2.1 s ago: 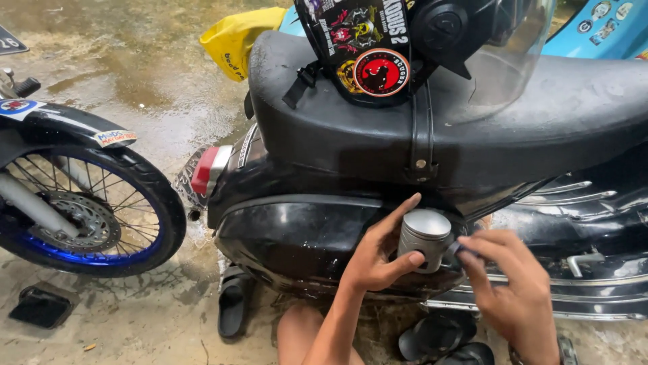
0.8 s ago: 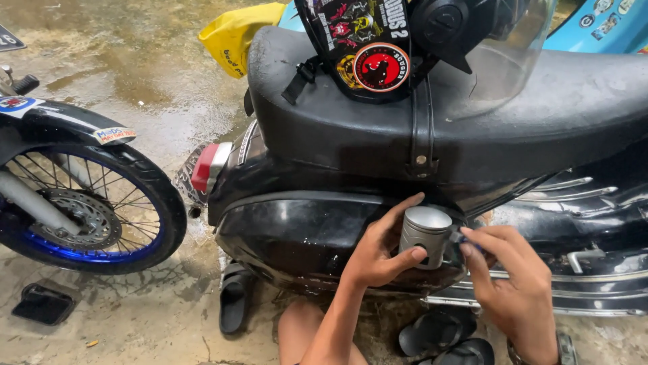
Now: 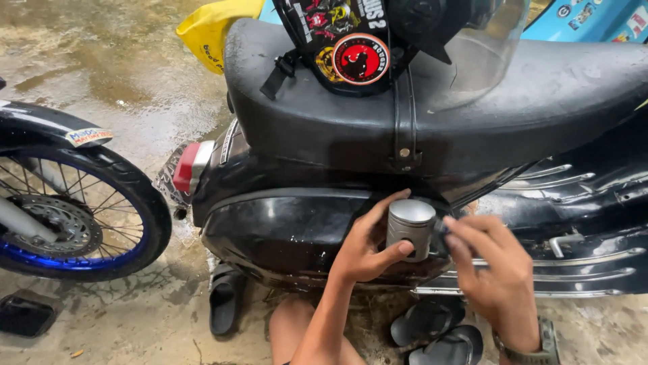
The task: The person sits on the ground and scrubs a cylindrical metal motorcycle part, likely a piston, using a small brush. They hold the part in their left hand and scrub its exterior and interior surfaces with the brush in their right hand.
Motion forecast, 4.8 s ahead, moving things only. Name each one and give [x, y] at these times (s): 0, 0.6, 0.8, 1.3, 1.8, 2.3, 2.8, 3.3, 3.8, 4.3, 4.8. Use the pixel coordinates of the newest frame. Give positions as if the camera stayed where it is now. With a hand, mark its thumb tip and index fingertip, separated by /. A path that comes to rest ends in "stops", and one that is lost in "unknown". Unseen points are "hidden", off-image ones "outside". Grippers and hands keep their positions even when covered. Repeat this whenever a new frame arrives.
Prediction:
small blue-handled brush: [452, 232] [448, 237] [451, 238] [463, 239] [472, 239] [462, 239] [464, 237] [472, 238] [481, 236] [489, 234] [491, 234]
left hand: [409, 249]/[406, 195] [409, 250]/[404, 193] [411, 255]/[407, 199] [413, 252]/[403, 200] [411, 251]/[407, 202] [411, 252]/[407, 201] [409, 250]/[410, 203] [412, 253]/[413, 205] stops
right hand: [449, 244]/[445, 223] [449, 248]/[441, 225] [451, 252]/[444, 229] [453, 254]/[440, 233] [456, 249]/[444, 229] [446, 255]/[448, 235] [452, 250]/[447, 233] [458, 249]/[451, 232] [465, 245]/[457, 228] [471, 244]/[462, 229] [475, 247]/[461, 232]

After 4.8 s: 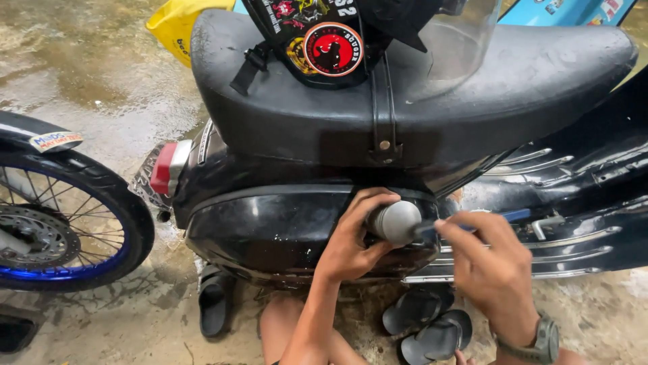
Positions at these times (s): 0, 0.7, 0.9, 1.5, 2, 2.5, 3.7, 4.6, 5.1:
small blue-handled brush: [470, 224] [459, 233] [468, 225] [465, 229] [470, 222] [463, 228] [455, 239] [468, 227] [459, 235]
right hand: [455, 237]/[440, 224] [439, 254]/[426, 238] [449, 237]/[437, 225] [447, 239]/[432, 228] [454, 232]/[442, 218] [446, 237]/[432, 224] [438, 251]/[429, 236] [455, 239]/[442, 220] [437, 257]/[430, 234]

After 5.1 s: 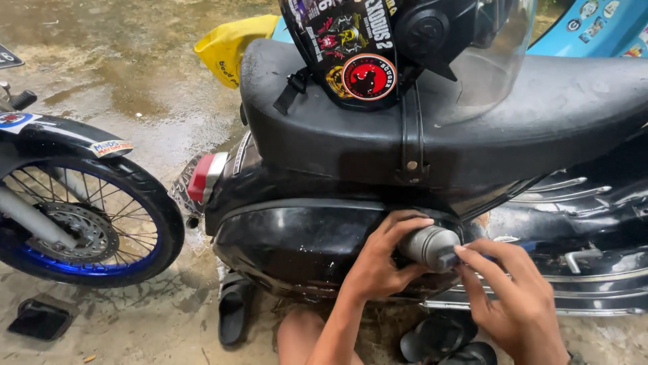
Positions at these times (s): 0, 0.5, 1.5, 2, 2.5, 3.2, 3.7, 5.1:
small blue-handled brush: [488, 255] [499, 247] [502, 244] [501, 243] [486, 234] [492, 247] [494, 244] [502, 244]
right hand: [465, 276]/[458, 252] [477, 261]/[468, 237] [469, 265]/[462, 246] [472, 255]/[469, 235] [476, 248]/[471, 228] [461, 262]/[454, 243] [470, 255]/[465, 231] [473, 257]/[462, 233]

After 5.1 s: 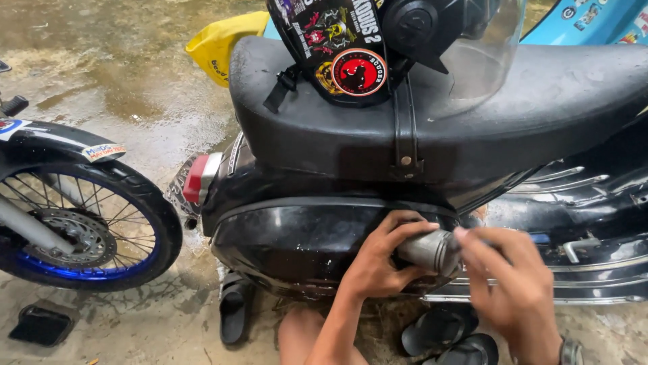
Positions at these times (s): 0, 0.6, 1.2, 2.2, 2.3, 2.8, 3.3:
small blue-handled brush: [498, 241] [496, 243] [494, 249] [498, 239] [494, 245] [495, 240] [485, 248]
right hand: [469, 255]/[457, 232] [464, 255]/[454, 235] [458, 259]/[451, 244] [467, 251]/[459, 230] [456, 258]/[451, 241] [461, 253]/[452, 228] [454, 270]/[445, 249]

